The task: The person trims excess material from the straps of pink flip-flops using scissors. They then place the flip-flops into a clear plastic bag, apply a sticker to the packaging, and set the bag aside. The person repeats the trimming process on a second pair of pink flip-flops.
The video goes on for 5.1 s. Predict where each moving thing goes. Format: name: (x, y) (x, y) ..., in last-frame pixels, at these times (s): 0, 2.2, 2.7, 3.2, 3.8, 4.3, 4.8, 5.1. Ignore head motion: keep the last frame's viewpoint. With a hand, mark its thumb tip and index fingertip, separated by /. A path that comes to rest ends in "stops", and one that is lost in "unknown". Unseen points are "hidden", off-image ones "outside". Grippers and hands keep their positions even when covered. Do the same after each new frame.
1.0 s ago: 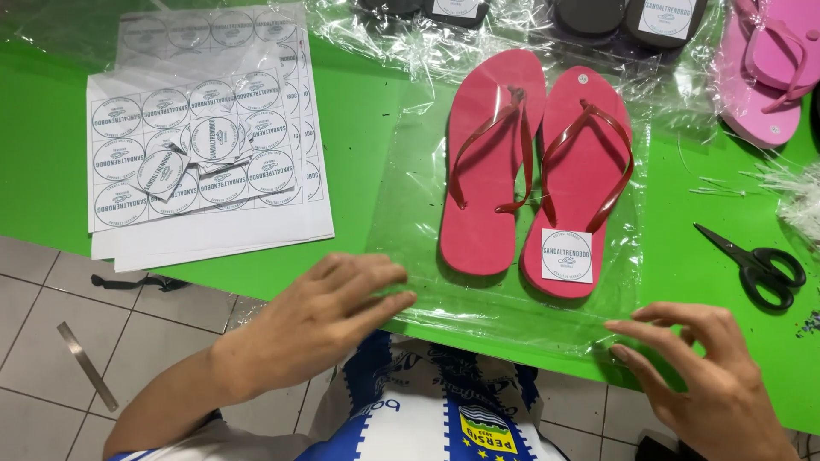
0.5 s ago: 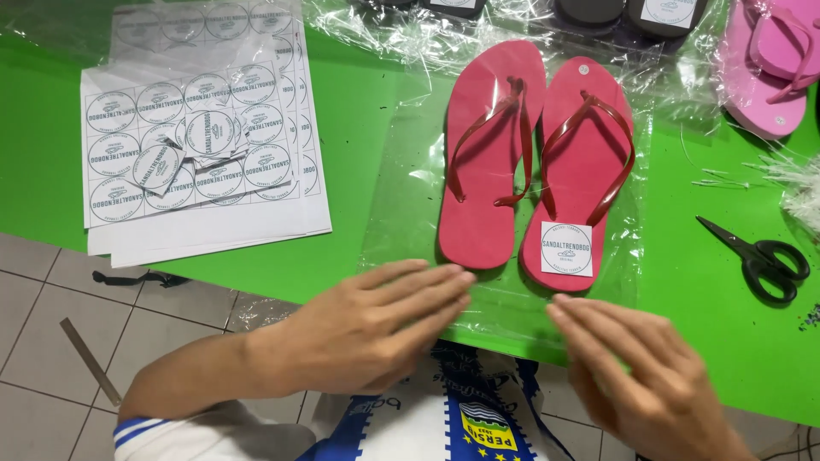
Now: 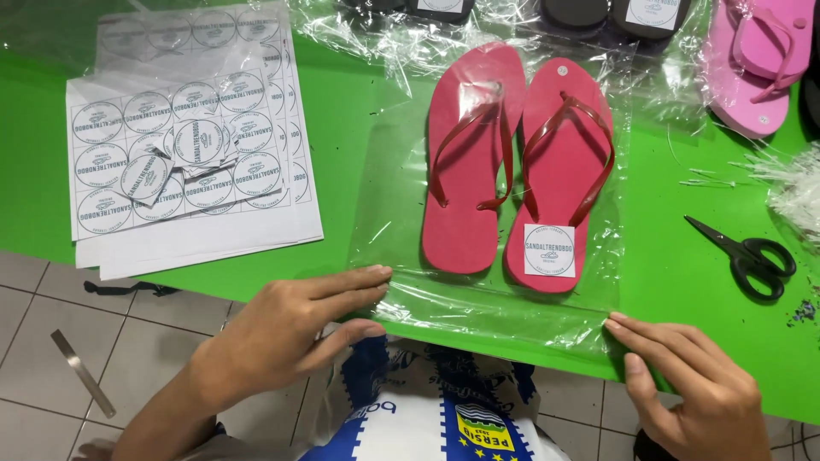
red flip-flops in clear plastic bag: (507, 179) outside outside stops
pink flip-flop: (771, 38) (771, 38) (771, 38) (771, 38) (772, 3) outside (616, 84) (544, 48)
pink flip-flop: (743, 82) (743, 82) (743, 82) (743, 82) (767, 21) outside (652, 207) (585, 241)
right hand: (623, 359)/(608, 327) outside outside unknown

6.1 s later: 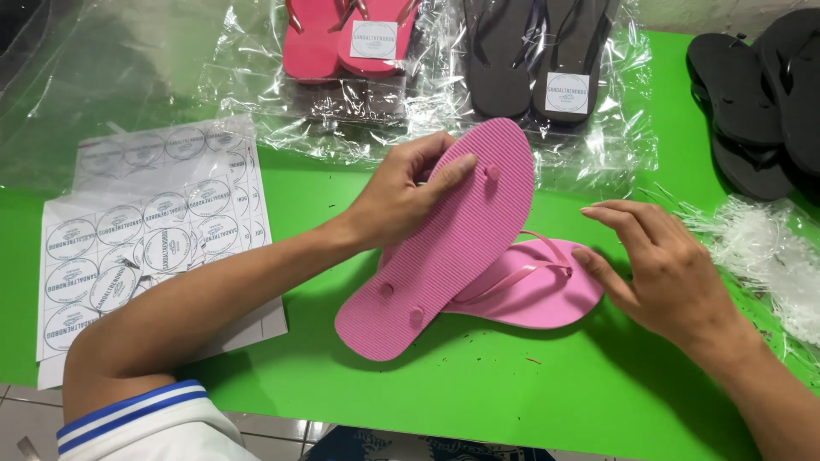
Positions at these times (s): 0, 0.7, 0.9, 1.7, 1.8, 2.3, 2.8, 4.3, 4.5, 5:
pink flip-flop: (442, 243) (438, 268) (441, 264) (429, 283) (429, 284) (420, 294) (416, 299) stops
black scissors: (696, 315) (698, 315) (696, 318) (680, 252) (668, 240) (599, 258) (561, 284) (560, 288) stops
left hand: (469, 164)/(472, 177) (467, 194)/(477, 212) (462, 186)/(473, 207) (472, 215)/(482, 188) (475, 218)/(491, 190) (488, 251)/(497, 233) (500, 267)/(498, 253) (499, 269)/(499, 255) stops
right hand: (581, 261)/(594, 211) (720, 325)/(714, 289) (719, 329)/(711, 292) (690, 274)/(676, 236) (679, 263)/(669, 214) (605, 280)/(621, 233) (565, 308)/(574, 263) (571, 300)/(568, 275) (572, 310)/(581, 272) (573, 315)/(568, 275)

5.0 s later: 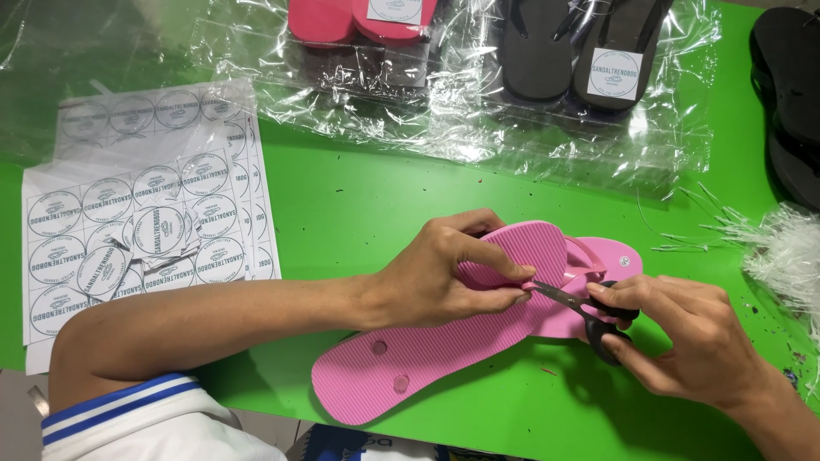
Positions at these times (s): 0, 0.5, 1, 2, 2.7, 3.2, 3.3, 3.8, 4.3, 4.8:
pink flip-flop: (436, 336) (436, 340) (439, 344) (437, 343) (433, 339) (441, 328) (443, 327) (479, 345) (489, 359) (506, 348)
black scissors: (587, 309) (587, 318) (590, 323) (587, 321) (613, 314) (594, 300) (596, 298) (580, 278) (615, 229) (614, 251)
left hand: (527, 298)/(533, 276) (526, 306)/(534, 286) (526, 314)/(535, 295) (524, 316)/(534, 298) (522, 309)/(532, 282) (522, 301)/(515, 247) (517, 279)/(516, 246) (532, 289)/(535, 247) (527, 281)/(539, 261) (522, 262)/(524, 253)
right hand: (599, 336)/(600, 293) (604, 345)/(603, 303) (611, 340)/(601, 307) (607, 339)/(601, 306) (623, 338)/(625, 302) (607, 335)/(614, 287) (606, 332)/(615, 283) (541, 302)/(594, 248) (554, 270)/(582, 218) (583, 287)/(603, 237)

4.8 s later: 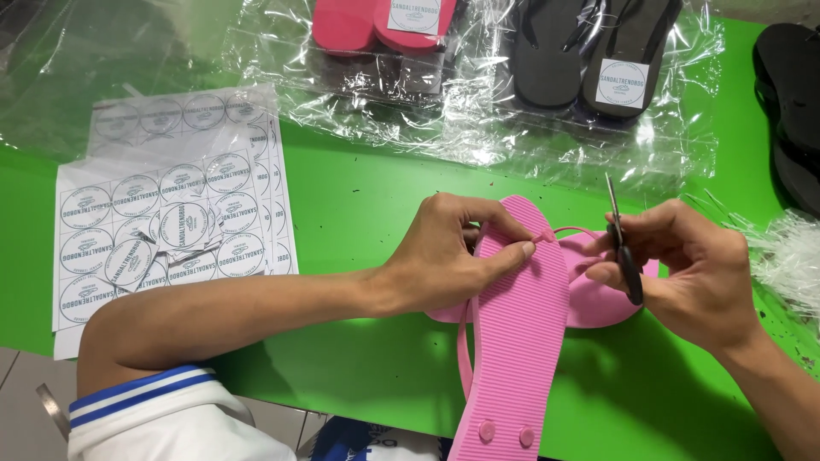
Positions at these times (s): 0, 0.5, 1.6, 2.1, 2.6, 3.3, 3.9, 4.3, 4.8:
pink flip-flop: (518, 336) (517, 330) (520, 330) (538, 334) (529, 343) (533, 345) stops
black scissors: (621, 246) (605, 271) (583, 273) (588, 274) (586, 265) stops
left hand: (533, 253)/(535, 245) (530, 245)/(542, 221) (534, 233)/(538, 236) (526, 227)/(534, 239) (529, 236)/(525, 256) (528, 240)/(535, 263) (528, 249)/(538, 258) stops
right hand: (591, 281)/(610, 233) (578, 312)/(600, 265) (561, 308)/(574, 271) (572, 306)/(580, 268) (595, 276)/(595, 251) stops

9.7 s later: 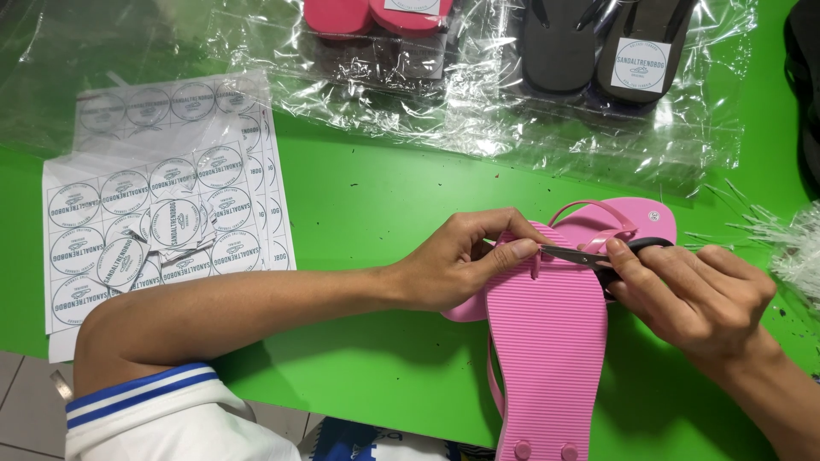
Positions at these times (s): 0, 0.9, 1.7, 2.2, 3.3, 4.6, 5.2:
pink flip-flop: (547, 350) (552, 350) (550, 351) (549, 351) (549, 353) (543, 348) (566, 317)
black scissors: (597, 262) (601, 262) (604, 265) (603, 265) (603, 262) (634, 269) (689, 322)
left hand: (533, 249)/(545, 257) (538, 252)/(553, 251) (538, 255)/(557, 252) (538, 253)/(549, 257) (535, 254)/(548, 260) (538, 261)/(548, 259) (667, 260)/(709, 252)
right hand: (609, 277)/(608, 245) (608, 271)/(616, 237) (619, 281)/(617, 248) (616, 282)/(615, 246) (608, 267)/(616, 243) (599, 297)/(631, 260) (606, 333)/(628, 297)

